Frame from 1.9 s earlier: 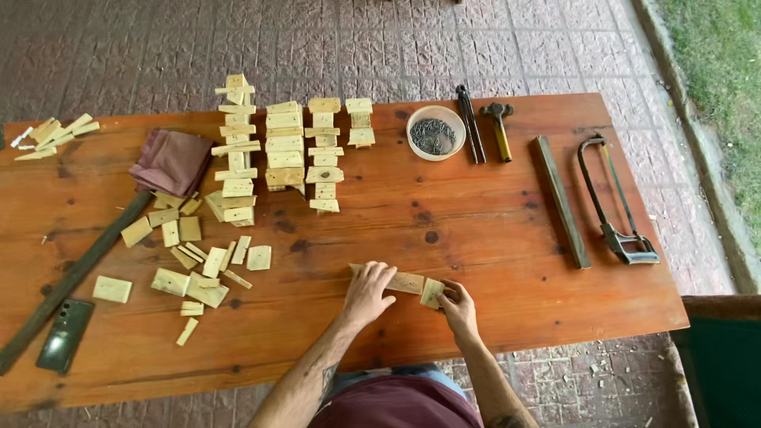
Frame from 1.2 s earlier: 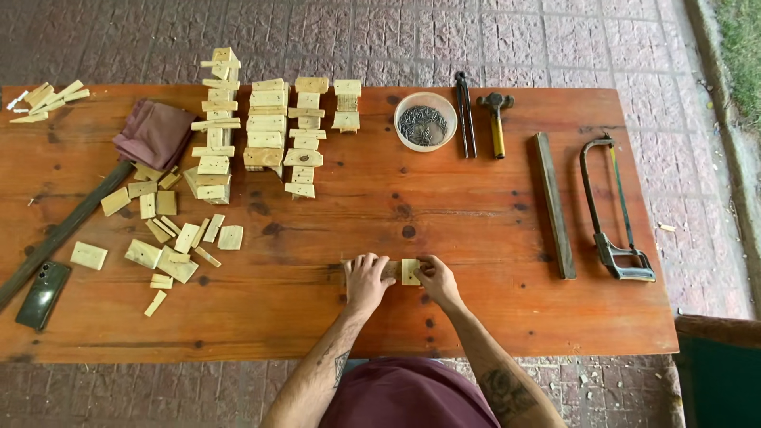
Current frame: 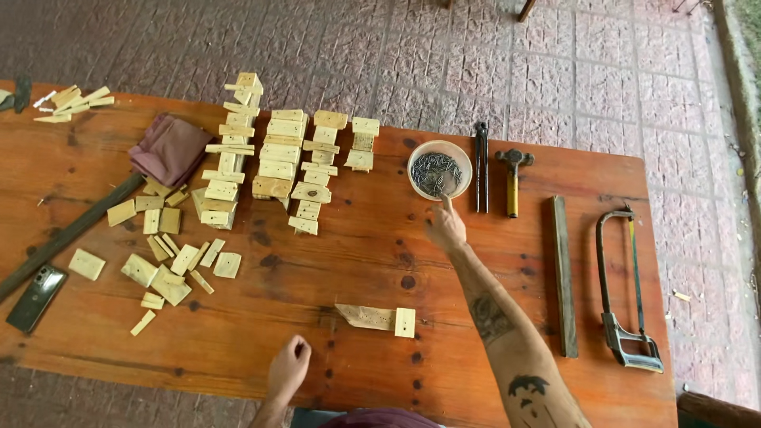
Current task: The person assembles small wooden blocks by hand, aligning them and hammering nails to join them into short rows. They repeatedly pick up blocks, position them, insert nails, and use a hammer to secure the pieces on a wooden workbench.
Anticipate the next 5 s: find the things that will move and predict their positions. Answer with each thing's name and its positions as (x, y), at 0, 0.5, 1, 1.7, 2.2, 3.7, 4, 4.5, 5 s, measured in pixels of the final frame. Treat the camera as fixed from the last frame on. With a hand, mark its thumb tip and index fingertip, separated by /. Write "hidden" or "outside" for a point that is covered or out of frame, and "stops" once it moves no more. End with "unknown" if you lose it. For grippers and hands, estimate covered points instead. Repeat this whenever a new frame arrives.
round plastic tub of nails: (439, 170) (432, 253) stops
left hand: (308, 345)/(307, 353) (302, 359)/(299, 364) (305, 362)/(300, 367) (327, 353)/(323, 351) (405, 331)/(406, 312) (403, 335)/(405, 313) (403, 333)/(404, 312) (407, 331)/(406, 321) (411, 326)/(410, 324)
right hand: (425, 219)/(427, 213) (425, 276)/(435, 285) (419, 257)/(417, 247) (422, 320)/(424, 310) (411, 324)/(413, 321) (422, 317)/(422, 309) (413, 322)/(420, 316) stops

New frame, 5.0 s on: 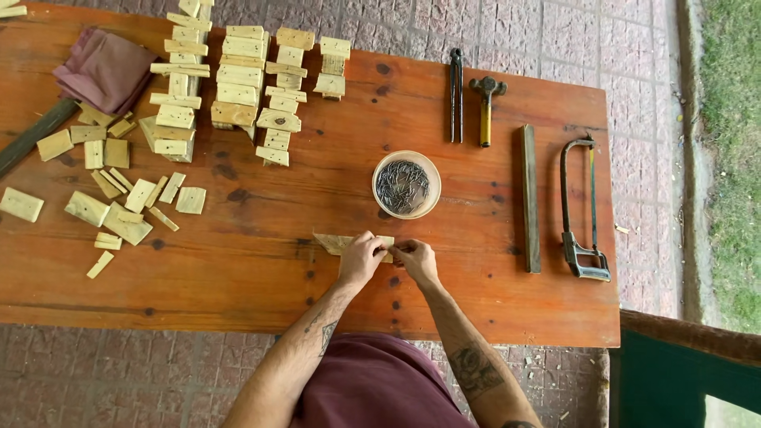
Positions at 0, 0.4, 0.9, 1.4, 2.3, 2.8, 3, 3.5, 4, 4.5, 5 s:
yellow-handled hammer: (486, 107) (486, 107) (487, 100) (502, 114) (403, 262) (412, 262) (412, 263) (413, 266) (406, 264) stops
left hand: (386, 253)/(384, 251) (385, 254)/(383, 250) (385, 252)/(381, 250) (384, 253)/(381, 249) (381, 253)/(379, 250) (384, 257)/(380, 224) (385, 263)/(382, 231) stops
right hand: (389, 248)/(394, 246) (453, 196)/(453, 196) (478, 124)/(490, 120) (491, 128)/(504, 140) (396, 270)/(411, 285) (405, 267)/(418, 285) (404, 268)/(417, 287) (406, 269)/(416, 288) (403, 272)/(411, 287) stops

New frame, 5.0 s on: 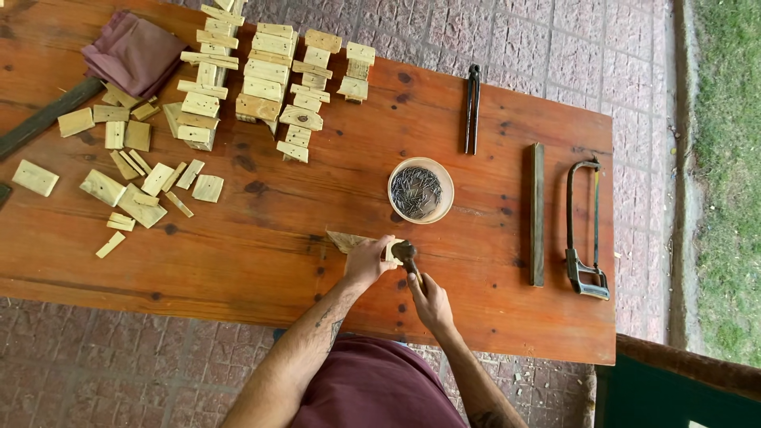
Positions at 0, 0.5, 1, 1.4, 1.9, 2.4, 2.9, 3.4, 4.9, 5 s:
yellow-handled hammer: (414, 270) (428, 263) (422, 265) (426, 259) (415, 267) (432, 273) (422, 269) (417, 278) (462, 272) (460, 271)
left hand: (398, 266)/(394, 240) (396, 266)/(393, 240) (397, 265)/(392, 239) (395, 267)/(392, 239) (396, 269)/(390, 241) (396, 268)/(392, 239) (396, 266)/(391, 239) (396, 265)/(393, 236) (360, 254)/(358, 260) (335, 258)/(337, 264)
right hand: (410, 275)/(415, 295) (427, 268)/(425, 289) (420, 271)/(419, 291) (426, 265)/(423, 285) (414, 272)/(413, 288) (430, 276)/(422, 285) (422, 275)/(422, 290) (415, 282)/(422, 298) (458, 283)/(468, 286) (457, 282)/(467, 283)

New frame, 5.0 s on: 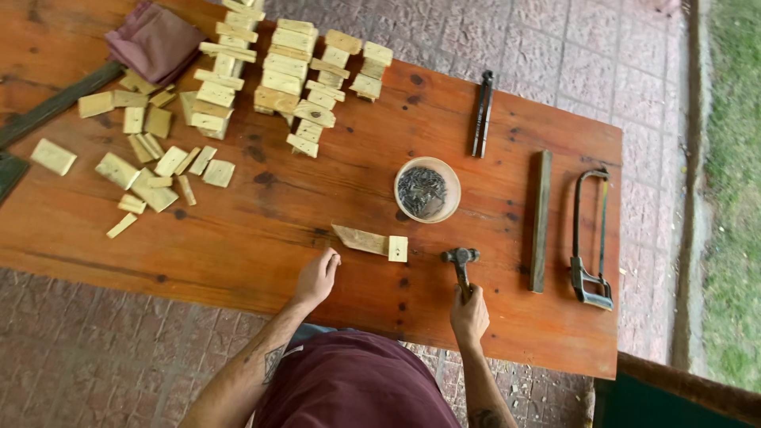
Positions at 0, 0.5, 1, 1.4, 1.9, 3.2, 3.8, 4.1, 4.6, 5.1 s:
long wooden strip with slanted end: (367, 241) (367, 241) (367, 241) (367, 241) (367, 241) (367, 241) (367, 241) (370, 245) (372, 244) (383, 245)
small pale rectangular wooden block: (170, 162) (170, 162) (170, 162) (170, 162) (170, 162) (159, 167) (307, 267) (354, 257) (378, 252) (383, 249)
left hand: (338, 255)/(339, 261) (254, 265)/(267, 259) (141, 243)/(155, 239) (65, 186)/(55, 171) (148, 157)/(140, 136) (152, 157)/(148, 151) (308, 264)/(315, 251) (356, 250)/(359, 241) (380, 245)/(381, 235) (384, 243)/(380, 226)
right hand: (457, 286)/(467, 287) (446, 282)/(460, 284) (397, 274)/(408, 262) (277, 289)/(283, 264) (275, 287)/(283, 268) (283, 283)/(291, 272) (327, 278)/(330, 273) (391, 272)/(404, 254) (393, 270)/(402, 240) (394, 269)/(402, 239)

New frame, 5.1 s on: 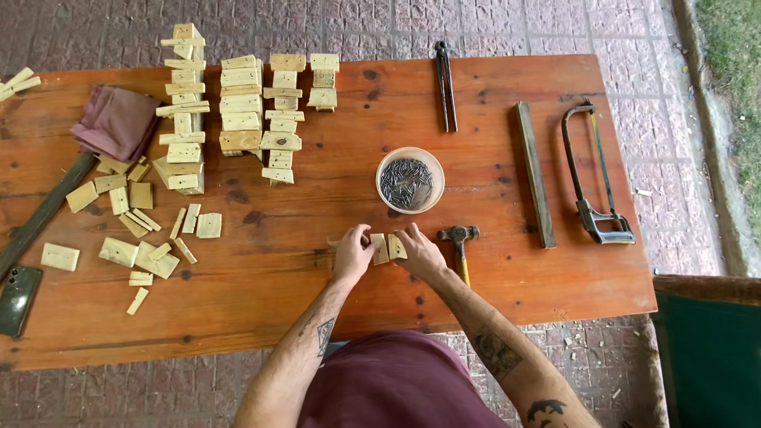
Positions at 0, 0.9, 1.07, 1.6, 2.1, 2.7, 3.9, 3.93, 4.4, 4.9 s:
yellow-handled hammer: (460, 253) (460, 253) (460, 253) (460, 253) (460, 253) (460, 253) (470, 249) (464, 249) (401, 262) (405, 254)
left hand: (378, 243)/(370, 227) (379, 249)/(368, 224) (370, 248)/(367, 227) (371, 252)/(370, 230) (384, 263)/(375, 232) stops
right hand: (395, 265)/(394, 234) (412, 206)/(409, 202) (407, 185)/(406, 183) (401, 188)/(400, 184) (385, 243)/(385, 239) (380, 250)/(380, 249) (466, 257)/(480, 273) (461, 259)/(471, 274) (404, 264)/(410, 288) (403, 254)/(408, 277)

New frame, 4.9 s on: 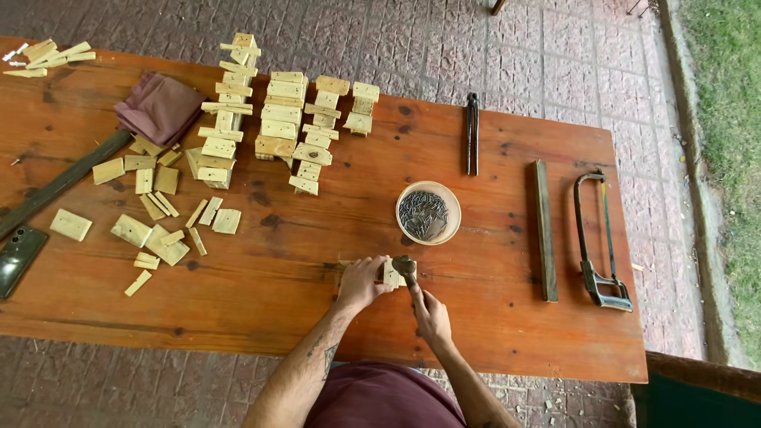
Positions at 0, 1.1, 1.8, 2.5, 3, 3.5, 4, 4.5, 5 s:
yellow-handled hammer: (414, 287) (412, 284) (414, 278) (412, 286) (424, 288) (427, 280) (433, 287) (426, 285) (407, 287)
left hand: (394, 290)/(388, 260) (394, 291)/(387, 263) (392, 287)/(387, 258) (395, 289)/(387, 261) (394, 287)/(388, 258) (392, 289)/(387, 260) (406, 295)/(405, 264) (392, 294)/(389, 257) (389, 293)/(387, 257)
right hand: (413, 286)/(412, 310) (417, 290)/(413, 316) (419, 282)/(414, 310) (418, 292)/(412, 317) (422, 299)/(413, 317) (432, 289)/(424, 312) (436, 297)/(429, 318) (427, 294)/(422, 316) (410, 293)/(405, 316)

